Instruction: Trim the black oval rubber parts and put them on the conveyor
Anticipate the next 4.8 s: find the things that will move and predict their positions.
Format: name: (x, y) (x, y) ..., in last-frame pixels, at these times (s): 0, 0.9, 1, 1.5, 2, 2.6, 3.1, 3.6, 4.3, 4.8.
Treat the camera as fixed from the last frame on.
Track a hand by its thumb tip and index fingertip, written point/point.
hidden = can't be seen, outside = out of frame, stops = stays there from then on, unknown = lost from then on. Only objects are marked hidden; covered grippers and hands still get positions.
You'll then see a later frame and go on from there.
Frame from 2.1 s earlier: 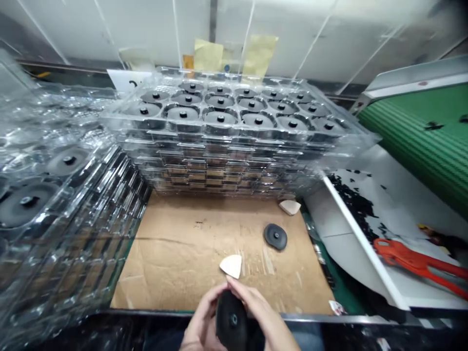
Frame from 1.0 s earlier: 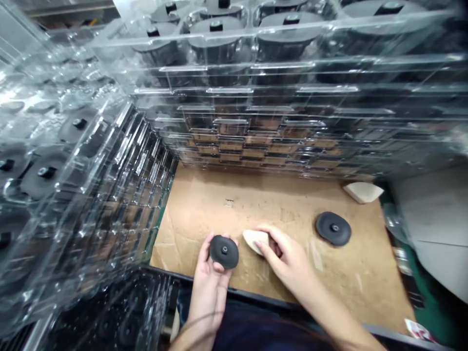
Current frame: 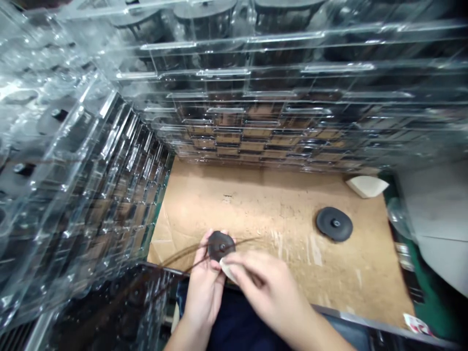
black oval rubber part: (221, 247) (230, 261) (233, 268) (259, 333) outside (268, 319) (263, 308) (265, 308) outside outside
white wedge-shaped sponge: (230, 270) (270, 269) (238, 306) hidden hidden (307, 296) (291, 287) (294, 283) hidden hidden
left hand: (221, 255)/(211, 233) (228, 274)/(222, 240) (236, 286)/(230, 249) outside/(259, 289) outside/(279, 310) (262, 347)/(245, 266) (256, 327)/(244, 261) (251, 314)/(259, 277) outside/(279, 295) outside/(277, 289)
right hand: (238, 250)/(227, 252) (273, 273)/(257, 255) (260, 304)/(237, 285) outside outside (306, 286)/(287, 269) (287, 282)/(274, 264) (294, 285)/(281, 261) outside outside

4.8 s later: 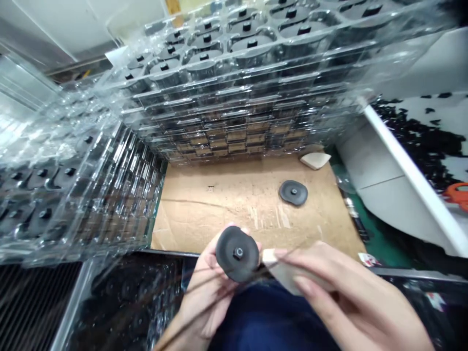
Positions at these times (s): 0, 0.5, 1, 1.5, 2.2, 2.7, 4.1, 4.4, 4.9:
black oval rubber part: (237, 253) (228, 252) (229, 244) (225, 237) (228, 244) (232, 258) (232, 290) (219, 256) (221, 253)
white wedge-shaped sponge: (283, 272) (259, 338) (245, 254) (266, 263) (240, 267) hidden hidden (247, 254) (231, 272)
left hand: (237, 260)/(232, 226) (229, 255)/(223, 221) (225, 248)/(225, 224) (223, 241)/(223, 219) (236, 259)/(226, 231) (238, 267)/(233, 233) (221, 280)/(231, 246) (210, 273)/(215, 231) (226, 271)/(222, 234)
right hand: (286, 281)/(263, 261) (270, 312)/(247, 319) (263, 264)/(245, 252) (267, 254)/(255, 247) (244, 260)/(221, 250) (260, 257)/(232, 247) (231, 256)/(212, 258) (252, 240)/(242, 237) (233, 271)/(211, 263)

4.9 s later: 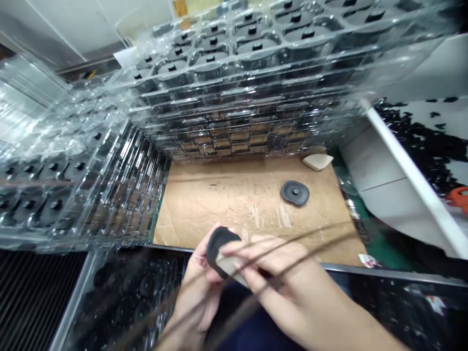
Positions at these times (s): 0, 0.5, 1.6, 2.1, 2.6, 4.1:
black oval rubber part: (222, 248) (233, 266) (246, 299) (243, 303) (233, 262) (241, 276)
white wedge-shaped sponge: (231, 264) (233, 280) hidden hidden (284, 268) (238, 221)
left hand: (226, 264)/(222, 230) (221, 284)/(239, 246) (245, 285)/(257, 263) (246, 281)/(253, 267) (226, 281)/(235, 234) (239, 270)/(247, 247)
right hand: (233, 263)/(212, 256) (264, 289)/(230, 277) (254, 281)/(227, 294) (251, 269)/(230, 271) (288, 263)/(271, 248) (248, 232)/(231, 224)

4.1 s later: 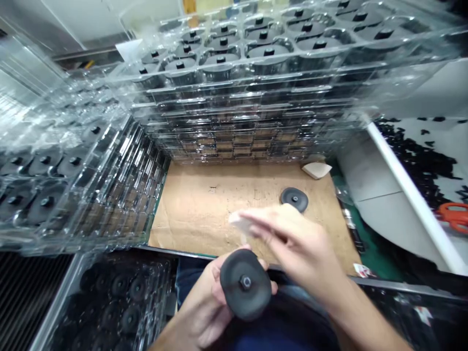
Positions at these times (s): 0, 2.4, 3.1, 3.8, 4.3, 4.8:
black oval rubber part: (246, 284) (229, 288) (217, 287) outside (218, 304) (224, 274)
white wedge-shaped sponge: (244, 225) hidden (201, 346) (239, 349) (226, 267) hidden
left hand: (244, 279)/(251, 253) (220, 291)/(226, 256) (214, 309)/(217, 265) outside/(215, 297) (211, 313)/(222, 267) (214, 291)/(224, 239)
right hand: (254, 238)/(236, 228) (232, 272)/(208, 271) outside outside (242, 272)/(218, 272) (257, 257)/(245, 250)

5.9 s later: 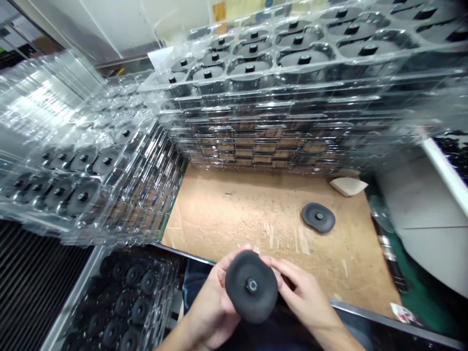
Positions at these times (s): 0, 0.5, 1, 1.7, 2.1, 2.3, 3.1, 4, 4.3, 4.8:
black oval rubber part: (251, 287) (245, 273) (243, 260) (250, 273) (261, 309) (244, 336) outside (214, 286) (229, 267) (230, 256)
white wedge-shaped sponge: hidden (269, 288) (274, 266) (247, 299) (263, 308) (244, 319) (208, 338) (190, 270) (198, 247) (222, 249)
left hand: (234, 308)/(245, 250) (241, 295)/(241, 247) (241, 267)/(237, 236) (261, 291)/(257, 252) (251, 329)/(268, 265) unknown
right hand: (271, 271)/(258, 261) (290, 307)/(255, 288) (285, 261)/(274, 253) (272, 307)/(242, 288) (296, 311)/(257, 299) (273, 315)/(242, 306) (281, 330)/(267, 316) (243, 267)/(220, 254) (235, 255)/(216, 246) unknown

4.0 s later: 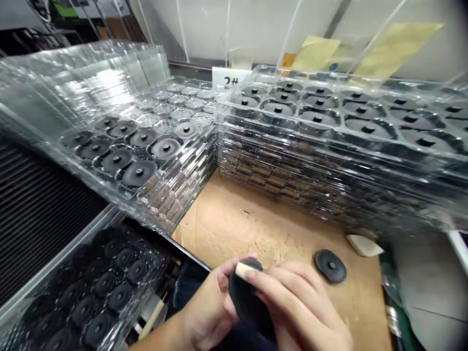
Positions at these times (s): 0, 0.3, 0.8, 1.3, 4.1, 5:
black oval rubber part: (247, 295) (258, 282) (265, 273) (279, 289) (280, 300) (287, 305)
white wedge-shaped sponge: (247, 273) (252, 253) (273, 263) (295, 272) hidden (283, 268)
left hand: (252, 291)/(252, 257) (263, 267)/(266, 258) (263, 277)/(269, 251) (290, 301)/(281, 266) (277, 300)/(288, 274) (280, 343)/(280, 250)
right hand: (283, 287)/(266, 268) (279, 274)/(259, 259) unknown

